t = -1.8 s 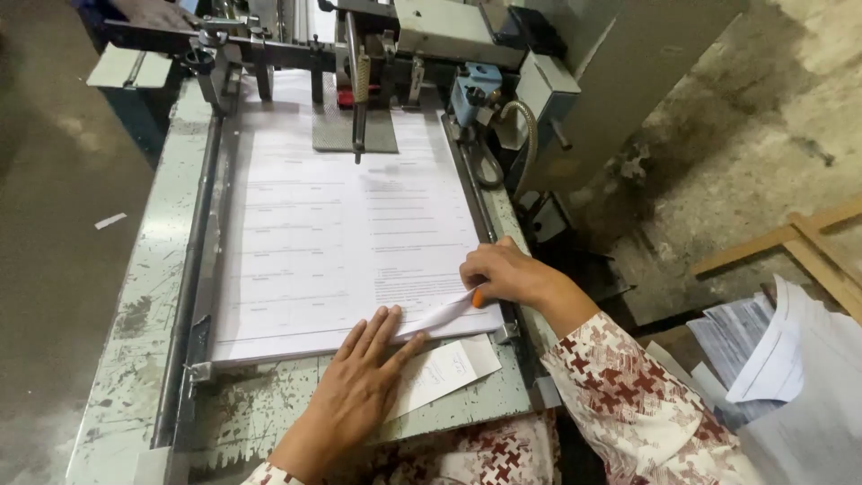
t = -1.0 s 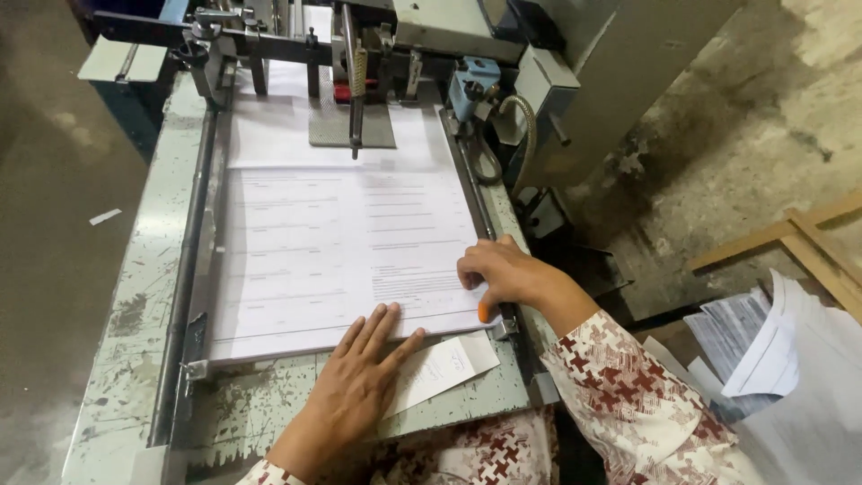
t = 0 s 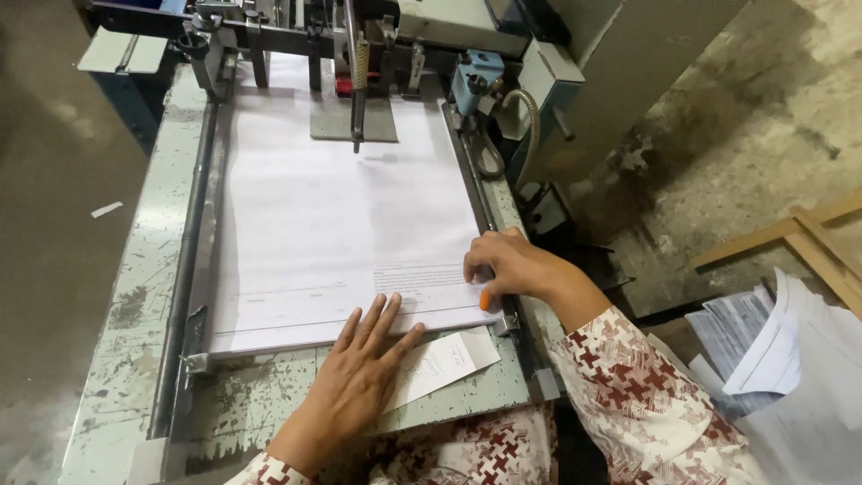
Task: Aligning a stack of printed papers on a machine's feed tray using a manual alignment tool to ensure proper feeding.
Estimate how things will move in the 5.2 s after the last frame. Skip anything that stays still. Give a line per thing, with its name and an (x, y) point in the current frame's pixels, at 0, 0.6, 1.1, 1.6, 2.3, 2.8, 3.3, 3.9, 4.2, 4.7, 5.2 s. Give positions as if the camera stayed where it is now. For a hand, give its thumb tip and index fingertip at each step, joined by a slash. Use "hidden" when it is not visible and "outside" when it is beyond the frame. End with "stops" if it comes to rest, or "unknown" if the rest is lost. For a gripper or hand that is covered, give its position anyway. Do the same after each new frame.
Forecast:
stack of printed paper sheets: (347, 213) (349, 212) (349, 213) (351, 212) (353, 212) (362, 207) (364, 206) (370, 212) stops
left hand: (398, 363)/(424, 323) (395, 362)/(424, 321) (394, 365)/(428, 324) (399, 363)/(428, 322) (400, 366)/(426, 318) (416, 365)/(435, 314) (413, 365)/(436, 310) (418, 370)/(439, 317) (420, 373)/(439, 324) stops

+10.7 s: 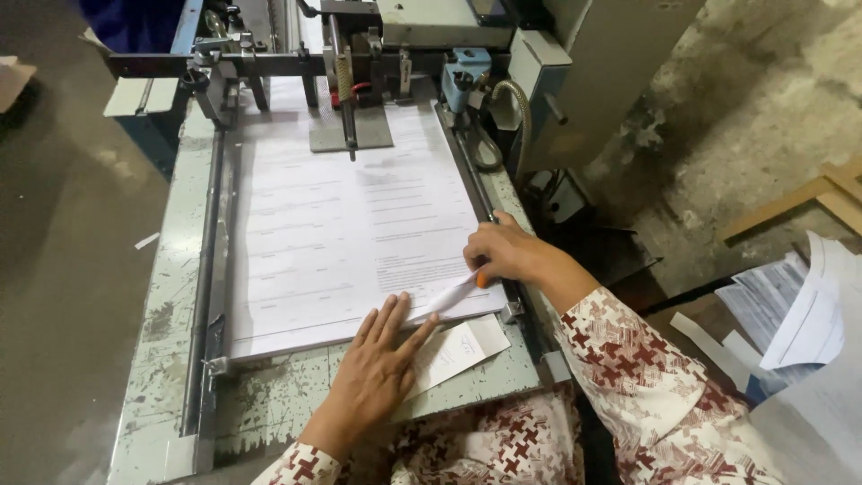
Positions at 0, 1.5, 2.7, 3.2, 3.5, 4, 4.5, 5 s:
right hand: (479, 286)/(482, 275) (481, 284)/(484, 274) (492, 303)/(480, 279) (493, 304)/(483, 279) (485, 285)/(486, 275) (488, 290)/(484, 275) (491, 301)/(483, 276) (495, 302)/(483, 277)

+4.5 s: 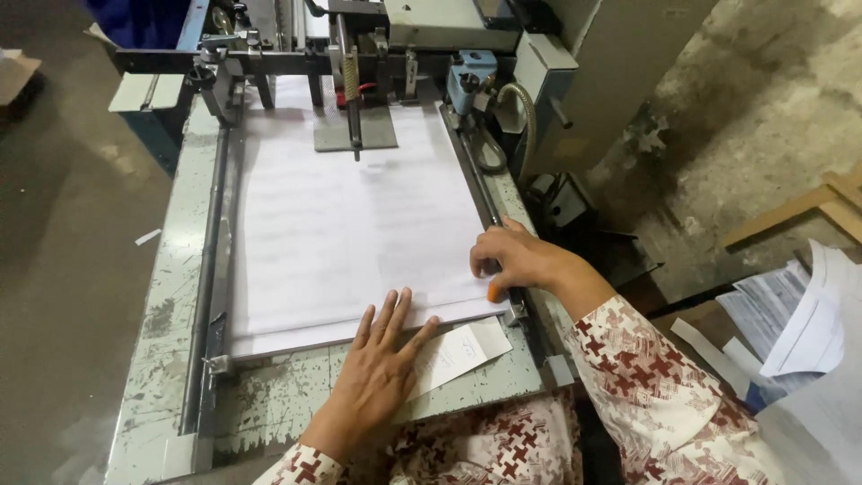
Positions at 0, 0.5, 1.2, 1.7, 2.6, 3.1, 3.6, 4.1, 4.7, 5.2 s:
right hand: (493, 304)/(485, 279) (497, 305)/(486, 280) (483, 285)/(486, 277) (481, 285)/(486, 274) (482, 283)/(485, 276) (481, 283)/(487, 274) (485, 292)/(486, 280) (493, 306)/(487, 280) (486, 285)/(489, 276) (486, 282)/(490, 277)

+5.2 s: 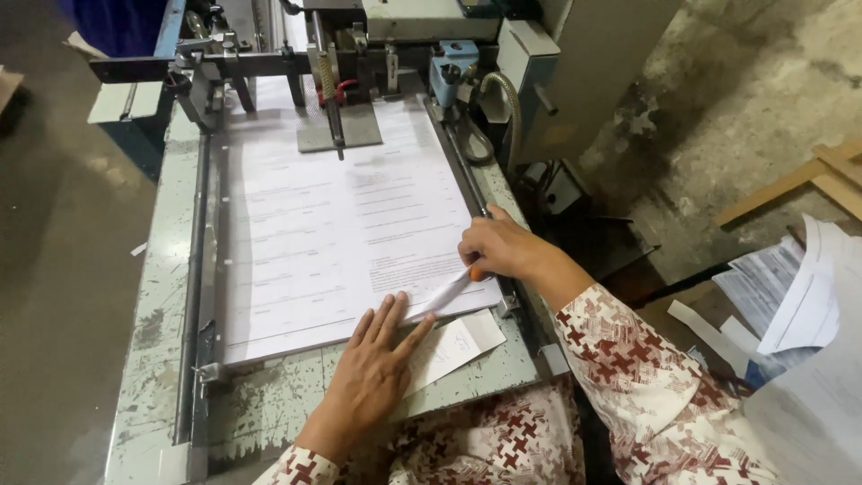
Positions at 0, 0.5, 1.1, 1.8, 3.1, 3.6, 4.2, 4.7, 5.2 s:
right hand: (475, 276)/(479, 270) (474, 277)/(476, 268) (476, 274)/(478, 268) (484, 299)/(474, 272) (481, 291)/(472, 270) (489, 294)/(473, 270) (488, 298)/(473, 272) (483, 299)/(474, 275) (476, 294)/(475, 274)

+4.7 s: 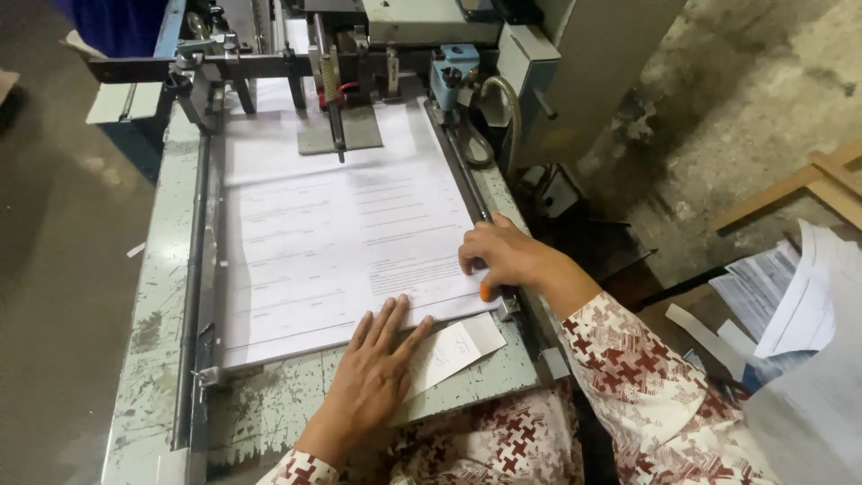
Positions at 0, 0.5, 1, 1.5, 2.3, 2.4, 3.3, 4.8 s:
right hand: (483, 302)/(474, 278) (476, 297)/(475, 277) (476, 289)/(473, 275) (474, 279)/(471, 273) (487, 305)/(473, 279) (473, 292)/(471, 279) (481, 290)/(473, 277) (469, 286)/(470, 276)

